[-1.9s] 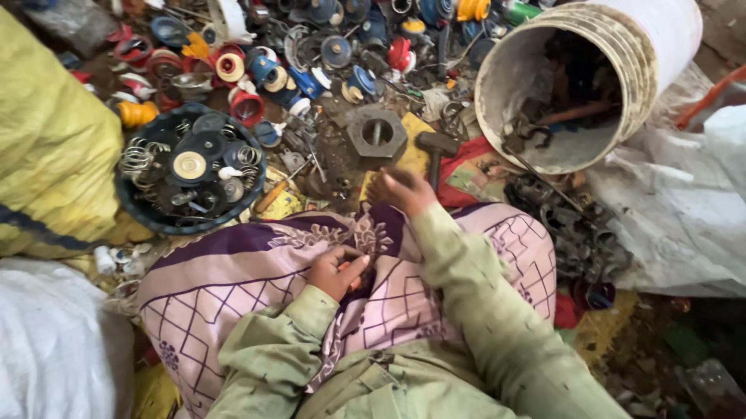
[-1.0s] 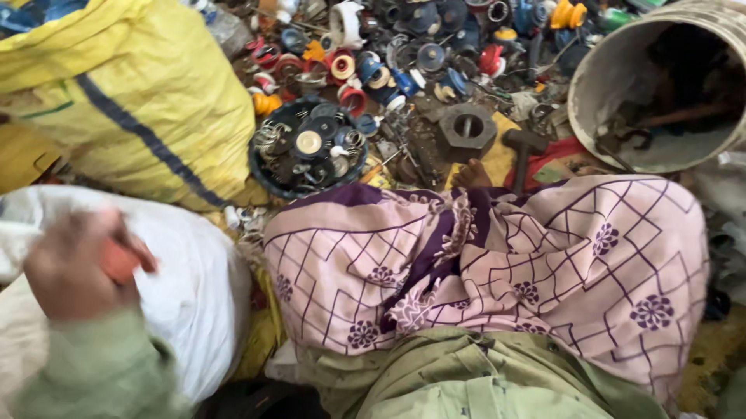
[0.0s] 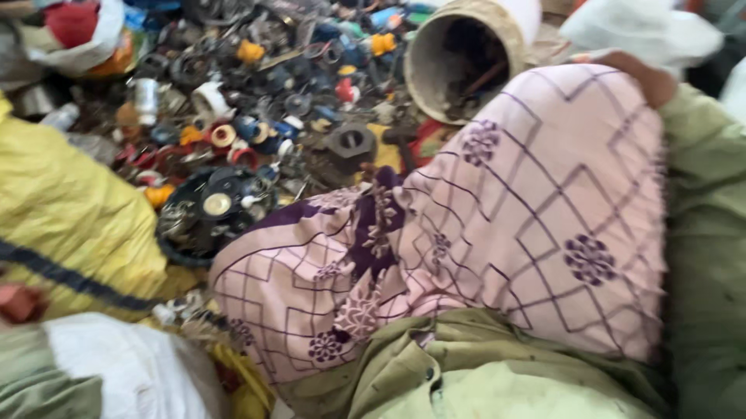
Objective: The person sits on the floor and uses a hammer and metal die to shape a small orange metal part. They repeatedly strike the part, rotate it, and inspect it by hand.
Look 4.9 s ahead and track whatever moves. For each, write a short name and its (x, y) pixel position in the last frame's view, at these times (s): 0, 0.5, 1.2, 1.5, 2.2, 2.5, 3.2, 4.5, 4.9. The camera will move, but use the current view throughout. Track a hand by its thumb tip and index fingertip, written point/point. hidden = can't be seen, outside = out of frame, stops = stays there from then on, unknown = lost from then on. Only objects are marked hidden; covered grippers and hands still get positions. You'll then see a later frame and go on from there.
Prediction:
small orange part with square hole: (15, 301) outside outside outside (191, 195) (284, 152) (267, 155) (218, 156) (201, 161)
dark metal hammer: (403, 144) (403, 144) (403, 144) (403, 144) (403, 144) (403, 144) (403, 144) (353, 168) (343, 162)
left hand: (11, 231)/(37, 237) outside outside outside (148, 191)/(178, 191) (266, 149)/(276, 139) (272, 162)/(257, 146) (216, 160)/(211, 154) (191, 171)/(198, 160)
right hand: (589, 75)/(567, 62) (673, 43)/(660, 21) (339, 233)/(337, 225) (363, 259)/(363, 255) (353, 229)/(351, 230) (340, 174)/(343, 172) (284, 160)/(279, 153) (331, 193)/(346, 181) (315, 188)/(332, 176)

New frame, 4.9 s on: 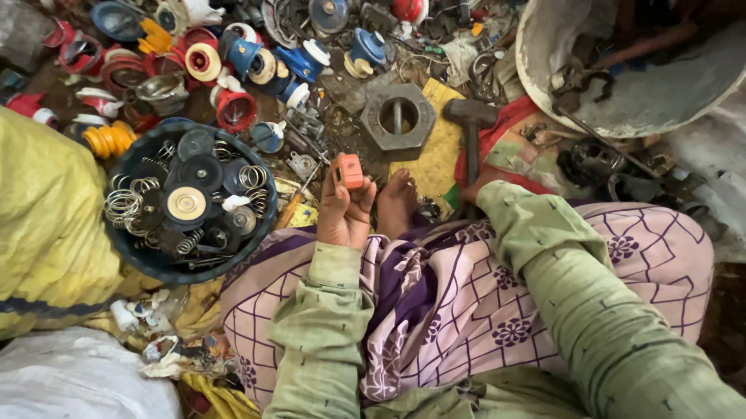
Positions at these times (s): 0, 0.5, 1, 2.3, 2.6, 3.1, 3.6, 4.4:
small orange part with square hole: (347, 171) (330, 174) (389, 137) (370, 158) (371, 147) (370, 148) (372, 150) (366, 151)
dark metal hammer: (471, 135) (486, 119) (478, 130) (435, 137) (430, 145) (412, 146) (393, 147) (411, 149)
left hand: (340, 192)/(339, 161) (313, 191)/(341, 167) (401, 150)/(380, 127) (385, 167)/(360, 135) (378, 160)/(357, 138) (378, 162)/(358, 139) (377, 167)/(359, 140) (374, 167)/(354, 145)
right hand: (452, 199)/(470, 179) (495, 120)/(481, 133) (486, 106)/(469, 126) (438, 170)/(459, 129) (440, 172)/(459, 127) (428, 175)/(436, 124) (424, 180)/(416, 134) (428, 176)/(437, 128)

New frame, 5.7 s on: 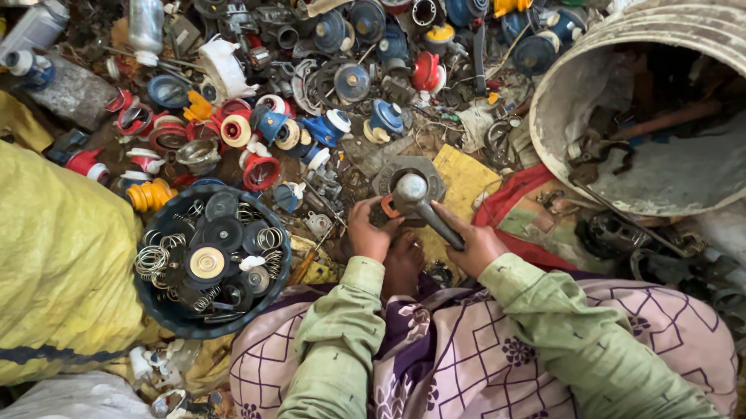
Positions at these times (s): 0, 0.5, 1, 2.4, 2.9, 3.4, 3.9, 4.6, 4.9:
dark metal hammer: (423, 207) (428, 205) (424, 206) (423, 208) (414, 212) (453, 195) (449, 192) (420, 204) (435, 201)
right hand: (449, 248)/(437, 199) (451, 248)/(439, 196) (449, 248)/(437, 198) (437, 257)/(437, 201) (427, 241)/(428, 201) (456, 227)/(458, 205) (458, 230)/(461, 195) (435, 235)/(436, 198) (444, 233)/(452, 198)

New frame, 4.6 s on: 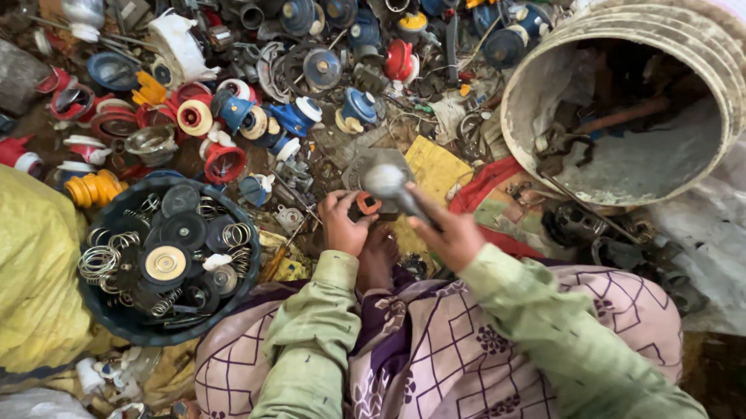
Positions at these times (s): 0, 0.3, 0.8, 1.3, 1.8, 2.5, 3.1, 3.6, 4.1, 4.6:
small orange part with square hole: (368, 204) (370, 203) (365, 207) (361, 209) (366, 208) (360, 207) (351, 210) (349, 202) (346, 196) (357, 198)
dark metal hammer: (401, 194) (414, 191) (393, 200) (388, 202) (404, 191) (390, 202) (385, 209) (444, 203) (445, 204) (443, 210)
left hand: (375, 220)/(360, 195) (375, 221)/(361, 194) (367, 224)/(358, 197) (370, 224)/(356, 197) (369, 223)/(355, 196) (367, 224)/(353, 197) (360, 219)/(346, 199) (341, 196)/(352, 204) (353, 205)/(342, 181) (359, 205)/(349, 179)
right hand: (416, 224)/(416, 188) (424, 222)/(431, 188) (407, 234)/(408, 200) (401, 231)/(401, 199) (417, 227)/(420, 194) (400, 239)/(404, 199) (400, 245)/(401, 200) (436, 209)/(434, 207) (425, 223)/(451, 200) (427, 238)/(439, 203)

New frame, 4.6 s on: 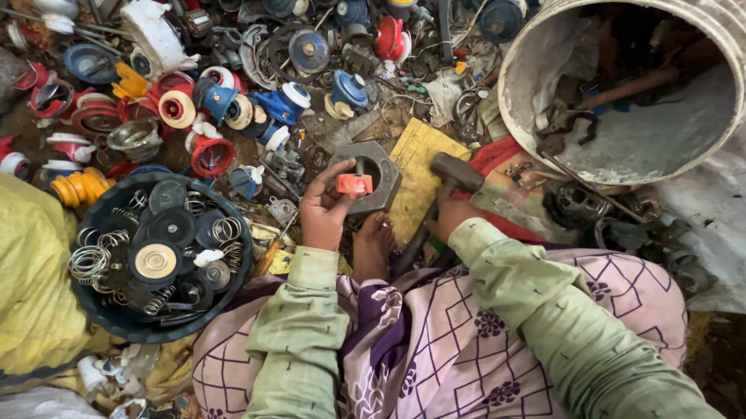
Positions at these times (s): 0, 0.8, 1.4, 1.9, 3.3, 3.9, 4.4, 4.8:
small orange part with square hole: (354, 184) (395, 213) (397, 213) (336, 206) (351, 196) (348, 200) stops
dark metal hammer: (444, 193) (447, 190) (447, 190) (441, 198) (466, 187) (378, 205) (391, 195) (383, 202)
left hand: (356, 192)/(345, 165) (402, 218)/(393, 201) (406, 220)/(394, 202) (338, 201)/(334, 194) (367, 208)/(340, 185) (364, 210)/(343, 196) (365, 214)/(343, 200) (365, 218)/(344, 202)
right hand: (429, 223)/(440, 185) (398, 213)/(400, 202) (403, 198)/(403, 203) (418, 219)/(437, 213) (439, 164)/(430, 172) (390, 240)/(385, 188) (398, 230)/(403, 184) (403, 239)/(396, 190)

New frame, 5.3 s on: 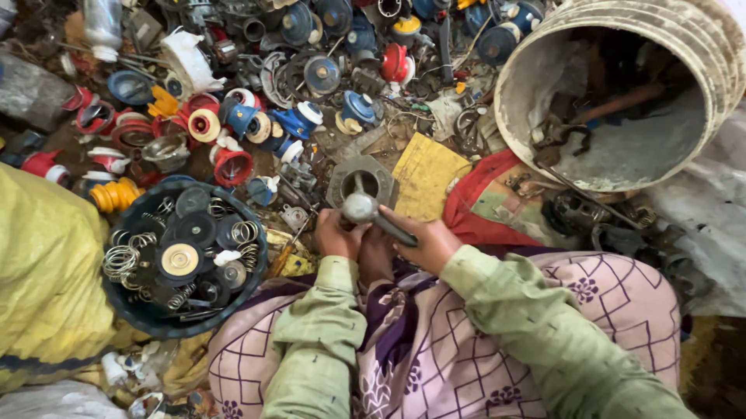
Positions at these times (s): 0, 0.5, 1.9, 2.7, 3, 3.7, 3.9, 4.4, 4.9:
dark metal hammer: (375, 219) (372, 213) (369, 222) (374, 214) (373, 217) (373, 213) (382, 217) (363, 216) (378, 201)
left hand: (369, 226)/(353, 216) (368, 226)/(353, 217) (364, 225)/(349, 216) (361, 223)/(346, 216) (346, 208)/(345, 205) (356, 222)/(344, 213) (366, 224)/(349, 208) stops
right hand: (396, 247)/(379, 202) (399, 245)/(380, 202) (387, 247)/(370, 203) (397, 252)/(387, 203) (388, 241)/(383, 193) (393, 242)/(381, 197) (397, 246)/(388, 201) (389, 241)/(376, 201) (396, 233)/(394, 187)

